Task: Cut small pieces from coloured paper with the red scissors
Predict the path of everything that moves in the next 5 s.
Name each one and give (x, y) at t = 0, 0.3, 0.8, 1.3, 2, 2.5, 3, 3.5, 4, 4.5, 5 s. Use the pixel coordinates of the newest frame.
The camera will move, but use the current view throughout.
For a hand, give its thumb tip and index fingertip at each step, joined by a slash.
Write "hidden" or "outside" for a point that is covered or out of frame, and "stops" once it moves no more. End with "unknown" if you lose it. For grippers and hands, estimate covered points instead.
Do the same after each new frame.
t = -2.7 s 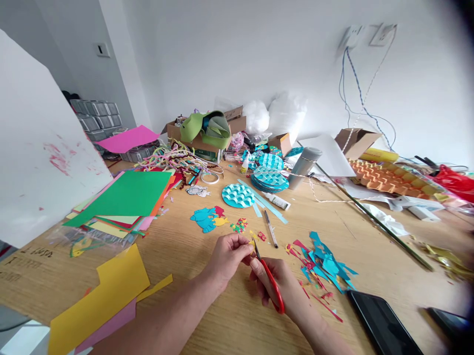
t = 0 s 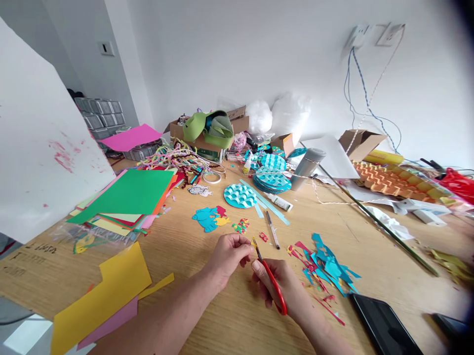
right hand: (246, 262)/(249, 279) (248, 263)/(250, 282) (250, 262)/(248, 282) (248, 264)/(255, 287) (248, 267)/(259, 290) (254, 258)/(258, 287) (251, 259)/(256, 283) (250, 262)/(255, 283) (251, 263)/(255, 284) (249, 266)/(257, 287) (248, 266)/(258, 288)

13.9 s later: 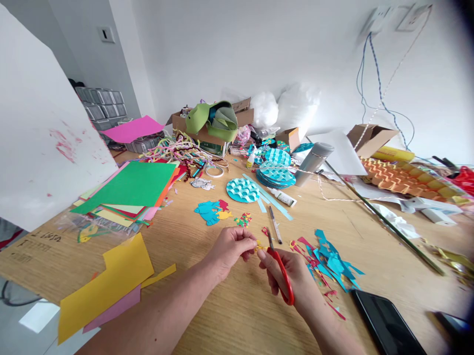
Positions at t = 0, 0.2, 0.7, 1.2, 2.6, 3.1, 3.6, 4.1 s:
red scissors: (279, 266) (286, 258) (287, 257) (297, 252) (300, 250) (289, 259) (283, 259) (282, 259)
small yellow paper piece: (258, 248) (261, 247) (261, 250) (260, 281) hidden (258, 251) stops
left hand: (259, 243)/(256, 244) (260, 244)/(259, 247) (261, 245)/(264, 253) (265, 263)/(267, 264) outside (264, 257)/(256, 249) (259, 258)/(256, 247) (256, 259)/(257, 248)
right hand: (253, 254)/(265, 273) (263, 247)/(265, 257) (261, 252)/(266, 262) (274, 239)/(277, 251) (281, 237)/(279, 251) (265, 247)/(263, 246) (258, 258)/(261, 248) (257, 259)/(259, 249)

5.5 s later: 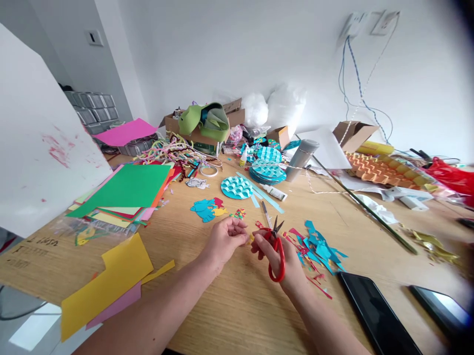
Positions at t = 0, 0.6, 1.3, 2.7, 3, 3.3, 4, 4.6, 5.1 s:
red scissors: (275, 245) (279, 246) (264, 256) (260, 259) stops
left hand: (254, 237)/(246, 228) (260, 238)/(256, 236) (253, 231)/(251, 233) (249, 232)/(248, 235) (249, 233)/(249, 235) (250, 233)/(249, 235) (250, 232)/(249, 236) (248, 229)/(250, 238) (251, 234)/(248, 237)
right hand: (254, 236)/(253, 242) (256, 239)/(259, 249) (248, 245)/(252, 260) (241, 249)/(251, 270) (240, 249)/(246, 267) (240, 248)/(247, 268) (241, 248)/(246, 267) (242, 248)/(252, 267) (241, 250)/(254, 268)

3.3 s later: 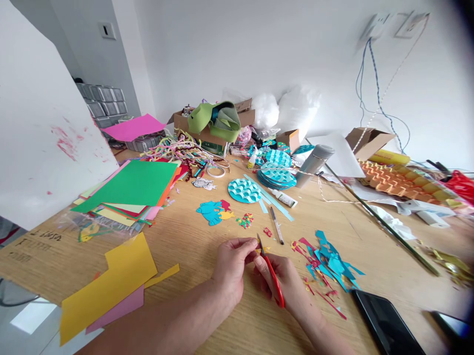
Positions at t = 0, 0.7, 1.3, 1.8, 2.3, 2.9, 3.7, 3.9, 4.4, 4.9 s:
red scissors: (270, 270) (271, 270) (272, 270) (271, 270) (272, 270) (279, 266) (287, 258) stops
left hand: (261, 242)/(260, 244) (261, 241)/(259, 244) (259, 237)/(260, 247) (262, 243)/(258, 245) (260, 243)/(257, 243) (262, 246)/(258, 247) (268, 260)/(267, 261) (267, 254)/(264, 256) stops
right hand: (250, 257)/(255, 278) (250, 257)/(253, 277) (251, 257)/(260, 278) (250, 259)/(263, 279) (249, 260)/(262, 279) (256, 255)/(264, 275) (264, 252)/(267, 263) (263, 254)/(266, 263) (263, 258)/(268, 266) (265, 258)/(268, 266)

